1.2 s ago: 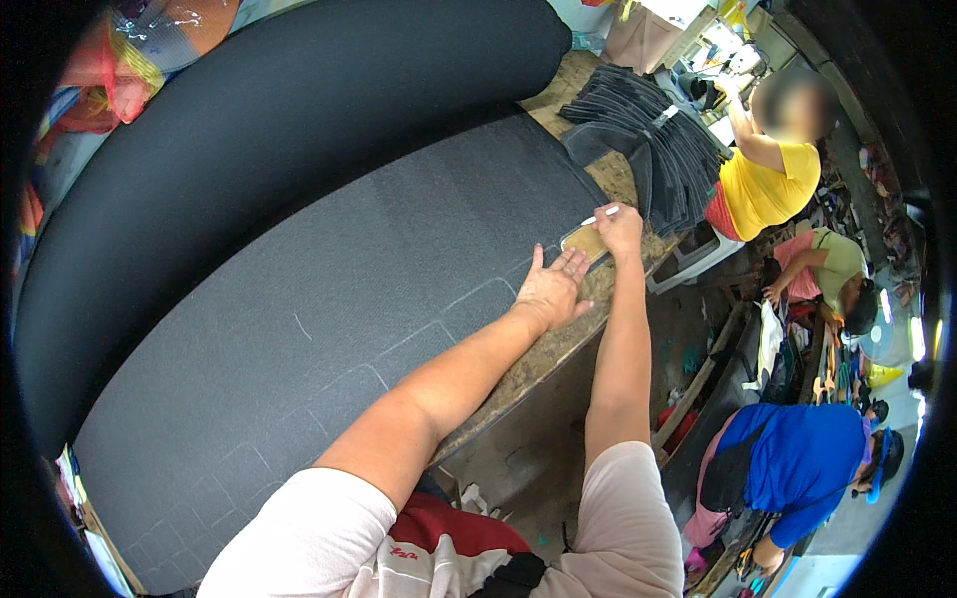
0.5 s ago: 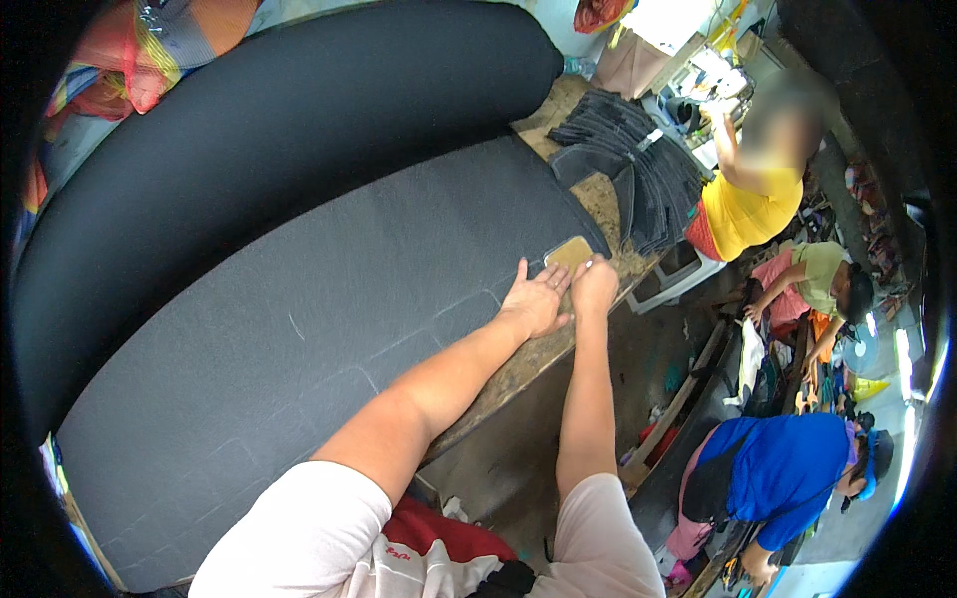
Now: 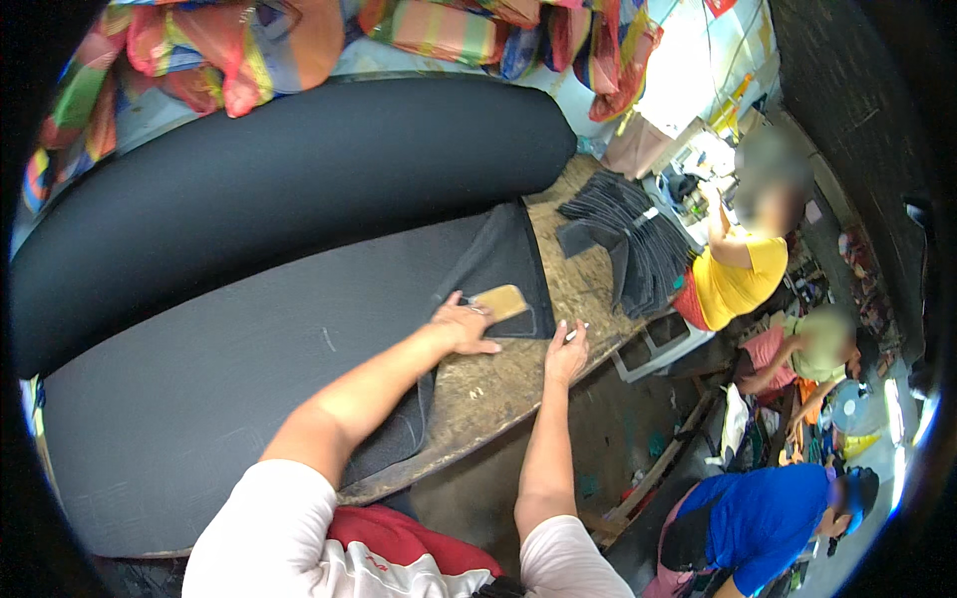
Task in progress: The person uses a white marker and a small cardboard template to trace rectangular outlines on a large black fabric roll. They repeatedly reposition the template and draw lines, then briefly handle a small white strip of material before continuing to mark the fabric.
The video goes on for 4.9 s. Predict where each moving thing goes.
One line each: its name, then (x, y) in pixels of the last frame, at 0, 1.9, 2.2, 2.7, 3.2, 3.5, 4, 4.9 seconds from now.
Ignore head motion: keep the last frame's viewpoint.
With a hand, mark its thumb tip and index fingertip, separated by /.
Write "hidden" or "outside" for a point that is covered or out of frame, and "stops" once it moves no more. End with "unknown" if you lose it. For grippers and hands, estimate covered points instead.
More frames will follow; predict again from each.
white marker pencil: (574, 333) (441, 328) (162, 374) (76, 453) (76, 434) stops
small rounded cardboard template: (498, 303) (82, 453) (77, 445) (70, 448) hidden hidden hidden hidden
large black fabric roll: (292, 202) (172, 238) (70, 287) stops
left hand: (496, 352)/(493, 319) (90, 456)/(90, 460) (79, 448)/(75, 441) (78, 461)/(74, 449) unknown
right hand: (562, 322)/(578, 321) (417, 337)/(438, 314) (157, 382)/(172, 395) (78, 459)/(74, 445) (71, 436)/(76, 434) stops

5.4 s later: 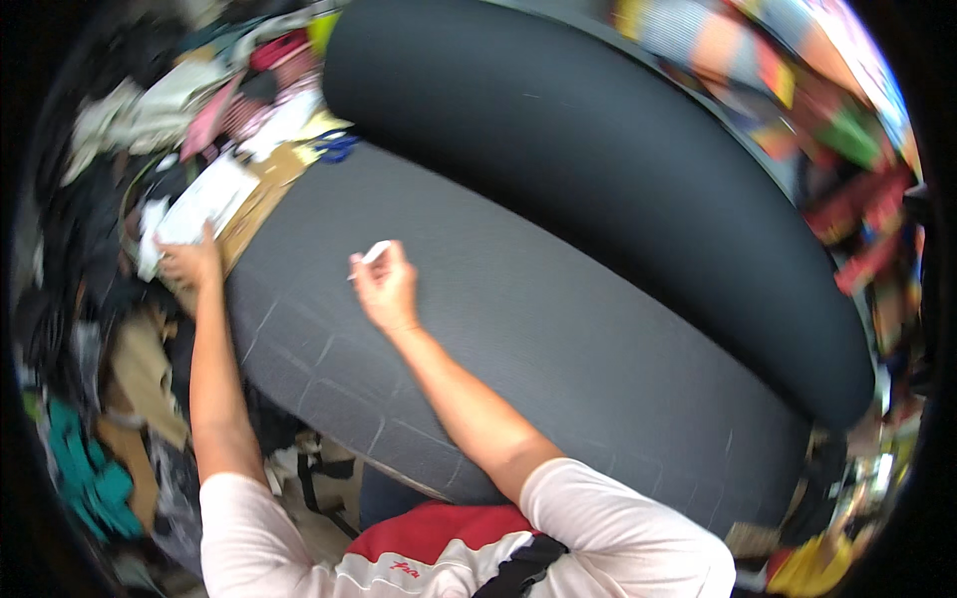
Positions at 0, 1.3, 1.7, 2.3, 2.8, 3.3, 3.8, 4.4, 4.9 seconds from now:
white marker pencil: (371, 256) (773, 436) (574, 303) (573, 189) (574, 194) (575, 191) (574, 190) (574, 190) (567, 187)
large black fabric roll: (613, 187) (687, 232) (683, 204) (695, 210) stops
white paper notebook: (206, 205) (206, 224) (206, 224) (206, 224) (231, 203) (211, 209) stops
long template marked 9-10: hidden hidden hidden hidden hidden hidden (312, 235) (304, 225) (291, 225)
long brown cardboard piece with writing: (257, 205) (257, 205) (257, 205) (276, 252) (312, 240) (312, 240) (273, 250) (222, 247) (222, 247)
short brown cardboard piece with writing: (239, 187) (239, 187) (239, 187) (239, 187) (239, 187) (281, 199) (266, 194) (192, 208) (192, 208)
left hand: (205, 225)/(155, 248) (531, 195)/(467, 111) (511, 262)/(494, 217) (340, 209)/(306, 193) (206, 198)/(185, 212) (306, 214)/(272, 192) (282, 225)/(257, 185) (348, 203)/(332, 177) (306, 234)/(276, 215)
right hand: (356, 256)/(370, 259) (761, 418)/(778, 428) (547, 320)/(564, 292) (540, 198)/(550, 177) (541, 199)/(555, 178) (539, 198)/(555, 177) (536, 198)/(552, 177) (536, 200)/(548, 177) (532, 196)/(542, 175)

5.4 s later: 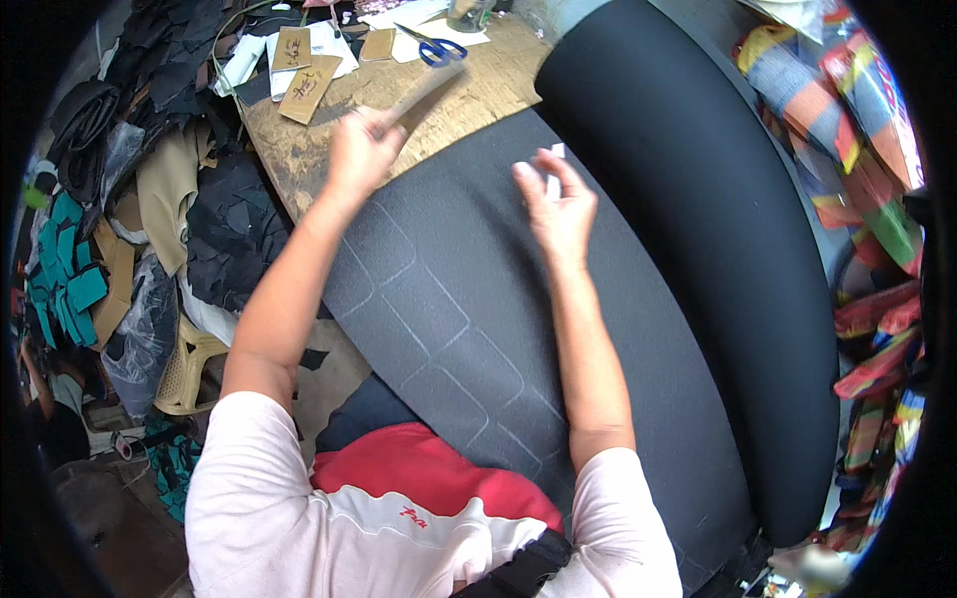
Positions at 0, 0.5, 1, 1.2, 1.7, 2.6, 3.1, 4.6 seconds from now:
white marker pencil: (555, 172) (555, 235) (553, 293) (551, 290) (542, 281) (513, 225) (477, 201) (395, 165)
long template marked 9-10: (423, 94) (507, 225) (495, 231) (495, 231) (495, 231) (487, 213) (448, 184) (446, 183)
left hand: (394, 130)/(400, 117) (435, 252)/(409, 209) (328, 385)/(319, 386) (326, 387)/(319, 389) (323, 360)/(317, 362) (421, 240)/(425, 221) (443, 238)/(448, 203) (464, 233)/(472, 189)
right hand: (510, 176)/(536, 158) (510, 216)/(532, 204) (508, 306)/(552, 278) (508, 301)/(549, 274) (508, 291)/(543, 269) (477, 245)/(515, 204) (453, 219)/(483, 181) (385, 178)/(394, 175)

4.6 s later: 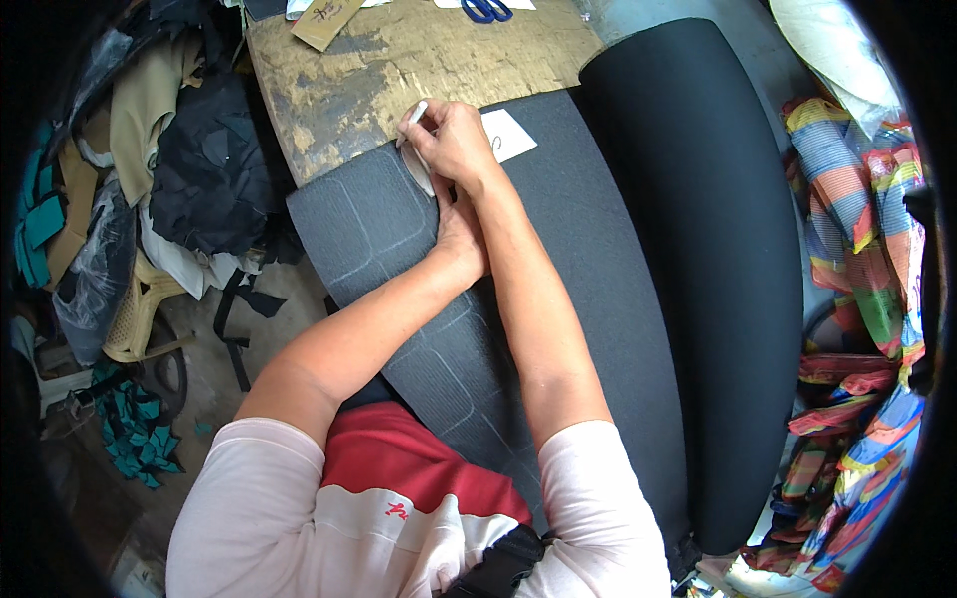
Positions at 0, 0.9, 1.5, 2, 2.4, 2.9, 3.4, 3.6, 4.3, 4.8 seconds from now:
white marker pencil: (416, 117) (524, 102) (558, 142) (515, 193) (583, 250) (648, 336) (716, 399) (702, 394) (690, 381) (696, 363)
left hand: (468, 203)/(490, 159) (507, 219)/(487, 163) (503, 130)/(484, 132) (467, 153)/(465, 105) (579, 252)/(587, 226) (643, 341)/(659, 305) (705, 399)/(735, 387) (699, 391)/(720, 382) (698, 376)/(709, 358) (698, 361)/(706, 346)
right hand: (402, 128)/(411, 128) (508, 94)/(511, 101) (546, 136)/(546, 140) (512, 188)/(502, 182) (582, 272)/(582, 251) (643, 356)/(632, 337) (716, 405)/(721, 392) (713, 397)/(713, 388) (702, 376)/(696, 376) (696, 368)/(695, 372)

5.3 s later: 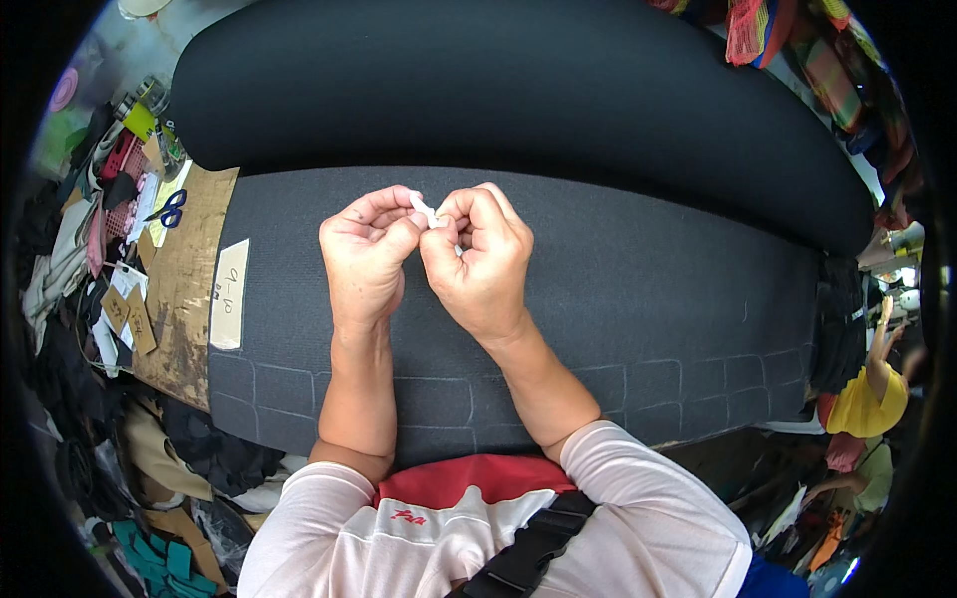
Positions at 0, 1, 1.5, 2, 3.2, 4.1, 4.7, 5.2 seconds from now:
white marker pencil: (434, 221) (431, 225) (422, 212) (425, 210) (480, 222) (587, 185) (583, 198) (591, 201)
thin white peel-off strip: hidden hidden hidden hidden (435, 215) (452, 198) (447, 183) (448, 182)
left hand: (417, 212)/(415, 192) (407, 214)/(409, 195) (407, 212)/(416, 198) (414, 216)/(422, 214) (390, 230)/(396, 228) (342, 226)/(349, 224) (314, 216)/(319, 211) (314, 213)/(319, 208)
right hand: (439, 217)/(442, 219) (427, 217)/(432, 218) (420, 202)/(423, 202) (430, 195)/(411, 205) (485, 185)/(482, 182) (579, 167)/(582, 161) (591, 170)/(583, 167) (609, 158)/(594, 171)

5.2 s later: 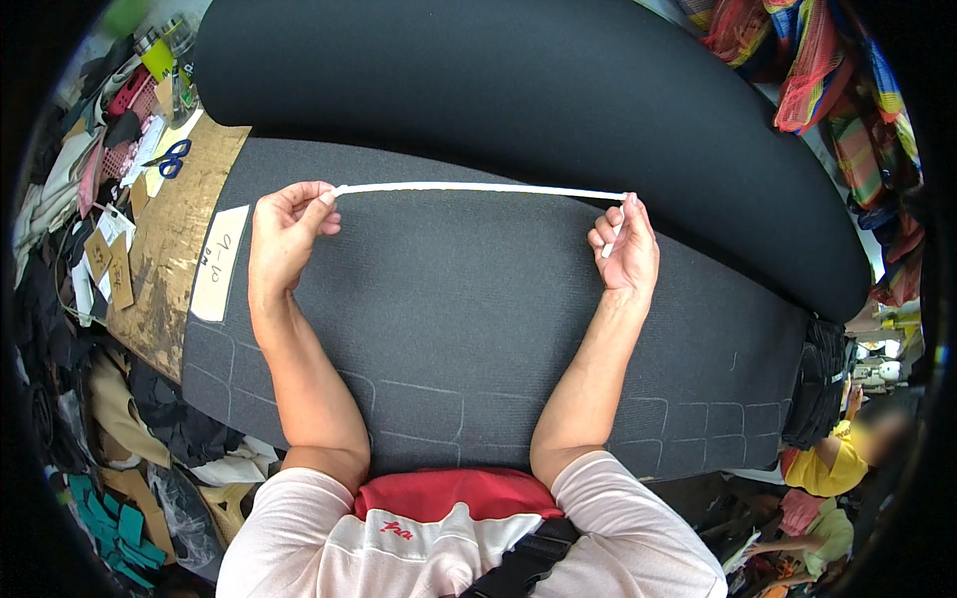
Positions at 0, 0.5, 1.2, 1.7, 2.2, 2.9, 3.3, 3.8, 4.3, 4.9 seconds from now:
white marker pencil: (615, 232) (618, 239) (482, 213) (538, 233) (511, 218) (516, 222) (502, 213) (500, 219) (496, 228) (297, 248)
long template marked 9-10: (218, 263) (218, 263) (218, 263) (218, 263) (218, 263) (218, 263) (218, 263) (221, 265) (230, 246) (261, 276)
thin white peel-off strip: (478, 187) (488, 193) (482, 232) (464, 229) (192, 161) (133, 157) hidden hidden hidden hidden
left hand: (329, 192)/(335, 187) (343, 190)/(347, 187) (479, 230)/(487, 228) (455, 209)/(462, 206) (189, 154)/(192, 156) (136, 165)/(137, 157) (176, 194)/(163, 187) (236, 265)/(212, 240) (226, 236)/(236, 223) (267, 282)/(261, 242)
right hand: (640, 193)/(623, 203) (639, 199)/(625, 206) (480, 199)/(464, 198) (554, 180)/(532, 178) (501, 202)/(493, 202) (501, 219)/(499, 214) (496, 213)/(508, 187) (461, 219)/(499, 189) (480, 207)/(482, 191) (283, 269)/(287, 221)

